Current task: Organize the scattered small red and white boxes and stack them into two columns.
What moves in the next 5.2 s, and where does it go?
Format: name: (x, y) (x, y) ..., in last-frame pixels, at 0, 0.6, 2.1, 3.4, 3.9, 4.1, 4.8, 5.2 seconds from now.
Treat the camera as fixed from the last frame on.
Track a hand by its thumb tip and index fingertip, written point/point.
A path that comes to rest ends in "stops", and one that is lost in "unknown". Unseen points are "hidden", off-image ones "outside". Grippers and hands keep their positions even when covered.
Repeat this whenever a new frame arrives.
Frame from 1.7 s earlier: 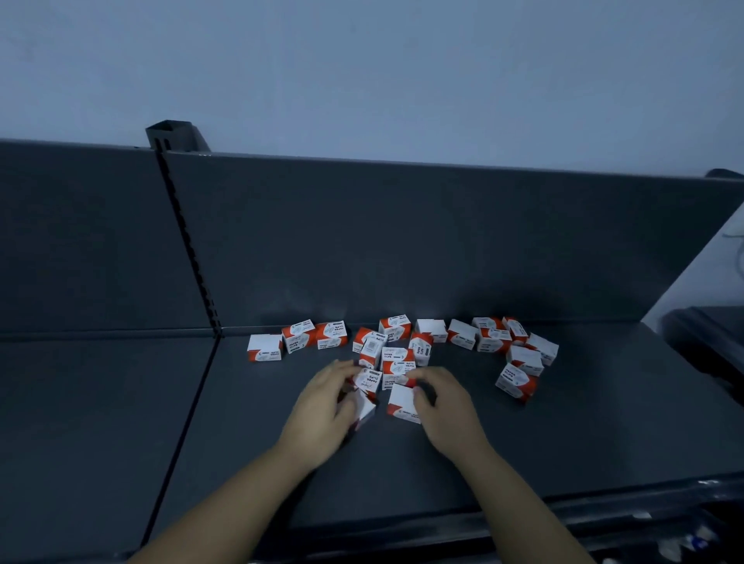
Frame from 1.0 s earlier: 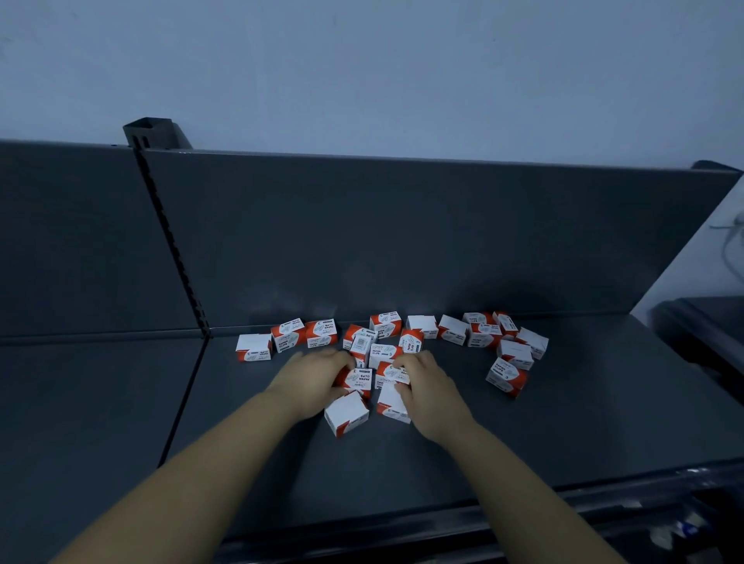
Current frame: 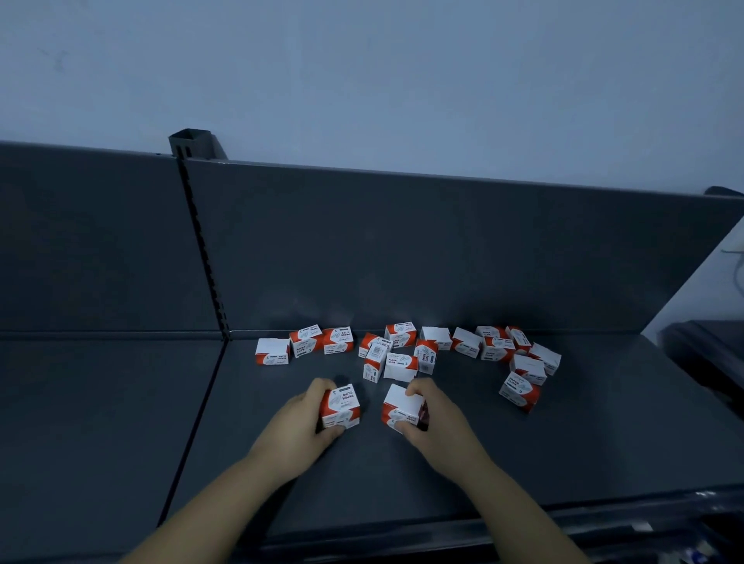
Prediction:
small red and white box: (343, 419) (235, 395) outside outside stops
small red and white box: (341, 401) (226, 377) outside outside stops
small red and white box: (400, 420) (287, 400) (19, 413) hidden (53, 378) stops
small red and white box: (402, 402) (288, 382) (16, 396) (42, 359) stops
left hand: (344, 427)/(339, 396) (226, 405)/(223, 369) outside (70, 358)/(87, 309) (199, 397)/(215, 344) (240, 410)/(250, 355) (301, 403)/(316, 354) (356, 386)/(364, 335)
right hand: (396, 422)/(403, 395) (280, 404)/(285, 372) outside/(18, 384) (109, 365)/(141, 323) (241, 391)/(266, 344) (298, 396)/(318, 350) (366, 383)/(381, 344) (413, 377)/(407, 339)

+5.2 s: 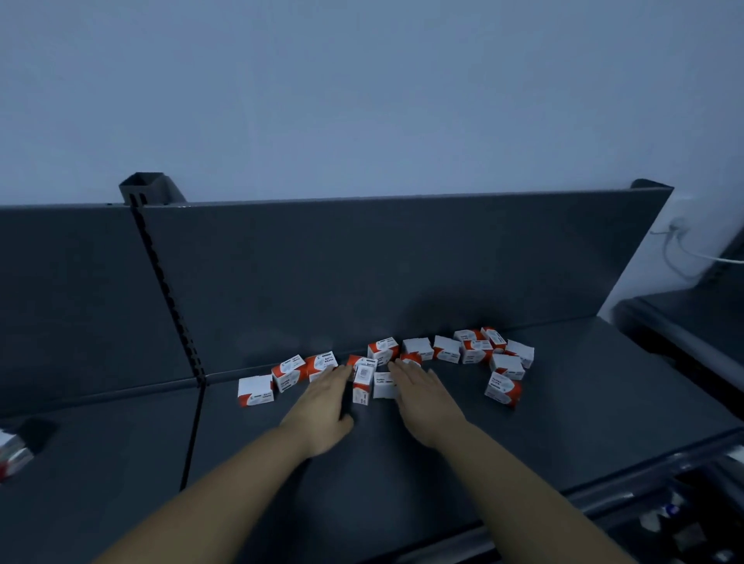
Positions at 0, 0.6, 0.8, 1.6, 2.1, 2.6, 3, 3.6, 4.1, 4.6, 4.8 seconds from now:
small red and white box: (363, 380) (392, 391) (380, 411) (373, 419) (346, 421) (347, 417) (347, 415) (268, 431) (143, 458) outside outside
small red and white box: (385, 385) (413, 387) (410, 377) (370, 401) (344, 402) (344, 398) (343, 396) (259, 412) (143, 434) (1, 490) outside
small red and white box: (353, 365) (353, 365) (353, 365) (353, 365) (353, 371) (401, 358) (399, 366) (320, 389) (198, 419) (41, 480) outside
small red and white box: (409, 361) (409, 361) (409, 362) (411, 370) (412, 369) (406, 374) (401, 377) (321, 406) (194, 439) (42, 503) (2, 536)
left hand: (350, 412)/(350, 359) (397, 399)/(382, 394) (384, 418)/(386, 391) (373, 416)/(366, 378) (344, 417)/(340, 382) (345, 412)/(337, 378) (344, 411)/(336, 376) (269, 428)/(252, 394) (132, 456)/(131, 414) outside outside
right hand: (404, 393)/(392, 356) (421, 391)/(414, 379) (415, 383)/(410, 369) (411, 376)/(401, 368) (368, 388)/(351, 359) (402, 368)/(409, 344) (406, 383)/(402, 358) (330, 408)/(306, 381) (202, 443)/(179, 411) (38, 514)/(14, 472) outside

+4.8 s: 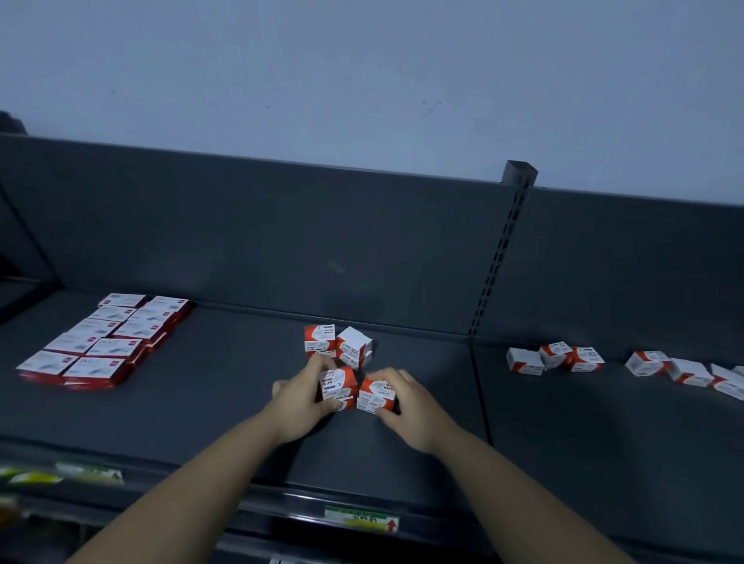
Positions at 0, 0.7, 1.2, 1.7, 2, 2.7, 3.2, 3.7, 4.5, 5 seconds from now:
small red and white box: (339, 400) (315, 374) stops
small red and white box: (338, 381) (317, 358) stops
small red and white box: (378, 390) (348, 362) stops
small red and white box: (373, 404) (344, 378) stops
small red and white box: (646, 363) (646, 363) (646, 363) (646, 363) (646, 363) (646, 363) (646, 363) (652, 361) (658, 395) (652, 399)
small red and white box: (689, 372) (689, 372) (689, 372) (689, 372) (689, 372) (689, 372) (689, 372) (691, 371) (704, 402) (714, 412)
left hand: (340, 400)/(333, 372) (314, 371)/(306, 348) (325, 360)/(310, 331) (410, 354)/(404, 316) (470, 366)/(466, 327) (607, 386)/(588, 344) (679, 386)/(655, 344) (675, 392)/(658, 349) (649, 405)/(668, 395) (655, 401)/(657, 372)
right hand: (379, 409)/(366, 378) (346, 375)/(345, 346) (373, 359)/(377, 337) (453, 366)/(463, 338) (523, 379)/(522, 345) (667, 398)/(658, 364) (706, 401)/(706, 364) (703, 392)/(694, 354) (698, 412)/(682, 383) (729, 385)/(714, 362)

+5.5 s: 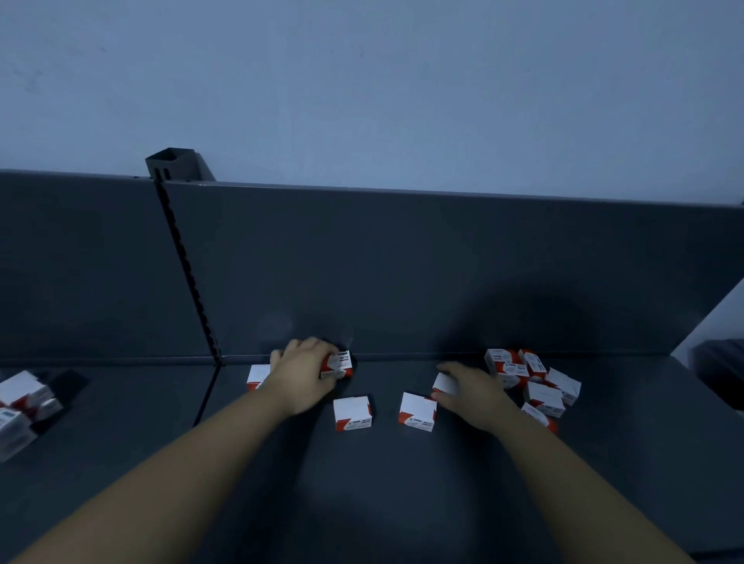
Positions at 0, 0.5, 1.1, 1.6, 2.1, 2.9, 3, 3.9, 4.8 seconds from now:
small red and white box: (352, 413) (352, 413) (356, 418) (314, 421) (159, 431) outside outside outside outside
small red and white box: (417, 412) (417, 412) (417, 418) (367, 411) (202, 428) outside outside (6, 446) (6, 446)
small red and white box: (445, 385) (416, 393) (417, 401) (370, 392) (213, 405) outside outside outside outside
small red and white box: (337, 364) (358, 362) (355, 400) (309, 400) (156, 407) outside outside outside outside
left hand: (342, 368)/(340, 348) (360, 374)/(354, 344) (358, 423)/(358, 390) (316, 423)/(311, 384) (155, 433)/(158, 397) outside outside outside (211, 408)/(224, 354)
right hand: (434, 390)/(439, 363) (407, 402)/(404, 367) (411, 421)/(407, 383) (363, 416)/(360, 373) (196, 433)/(202, 384) outside outside outside/(9, 378) (248, 413)/(277, 360)

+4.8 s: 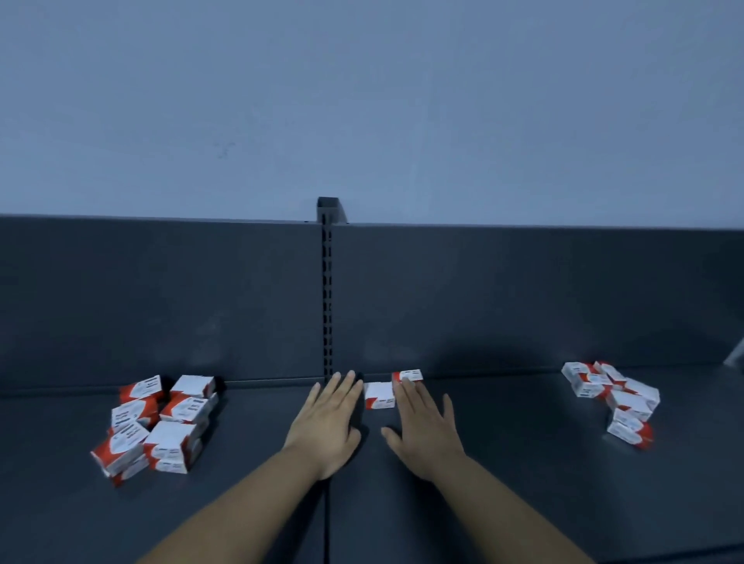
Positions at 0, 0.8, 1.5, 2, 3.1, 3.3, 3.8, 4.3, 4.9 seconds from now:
small red and white box: (408, 378) (409, 389) (496, 426) (572, 443) (591, 453) (591, 453) (591, 453) (592, 456) (571, 456)
small red and white box: (379, 395) (387, 404) (462, 422) (529, 437) (546, 457) (546, 457) (546, 457) (557, 463) (533, 457)
small red and white box: (592, 385) (592, 385) (592, 385) (592, 385) (594, 391) (580, 385) (555, 429) (567, 448) (539, 439)
small red and white box: (630, 429) (630, 429) (630, 429) (630, 429) (635, 426) (640, 418) (618, 434) (617, 437) (592, 436)
left hand: (355, 419)/(358, 370) (381, 411)/(383, 399) (457, 427)/(469, 402) (528, 438)/(539, 414) (598, 395)/(601, 369) (585, 391)/(592, 372) (551, 434)/(563, 427) (577, 467)/(577, 448) (543, 461)/(548, 429)
right hand: (383, 423)/(398, 375) (426, 396)/(414, 375) (497, 429)/(493, 406) (578, 447)/(569, 421) (640, 436)/(636, 422) (644, 431)/(642, 411) (625, 450)/(614, 424) (621, 457)/(613, 429) (599, 462)/(589, 428)

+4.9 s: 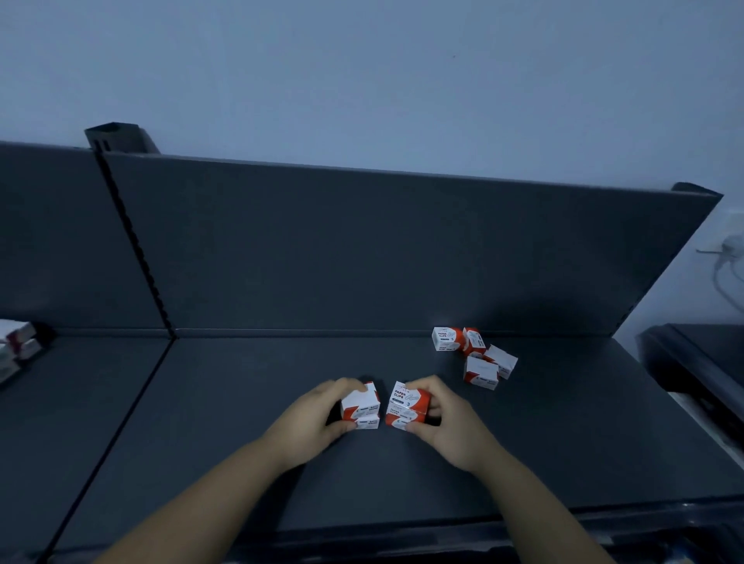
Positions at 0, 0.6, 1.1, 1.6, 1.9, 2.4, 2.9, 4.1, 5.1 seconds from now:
small red and white box: (402, 420) (260, 406) (112, 417) outside outside outside outside outside hidden
small red and white box: (364, 420) (225, 406) (71, 414) outside outside outside outside outside hidden
small red and white box: (360, 401) (210, 390) (39, 395) outside outside outside outside outside hidden
small red and white box: (408, 401) (253, 388) (93, 397) outside outside outside outside outside hidden
left hand: (352, 424)/(363, 391) (208, 416)/(216, 379) (45, 425)/(60, 382) outside outside outside outside (93, 378)/(110, 328) (296, 388)/(312, 339)
right hand: (406, 427)/(404, 393) (249, 413)/(252, 379) (89, 427)/(99, 388) outside outside outside outside (157, 393)/(196, 345) (336, 409)/(366, 366)

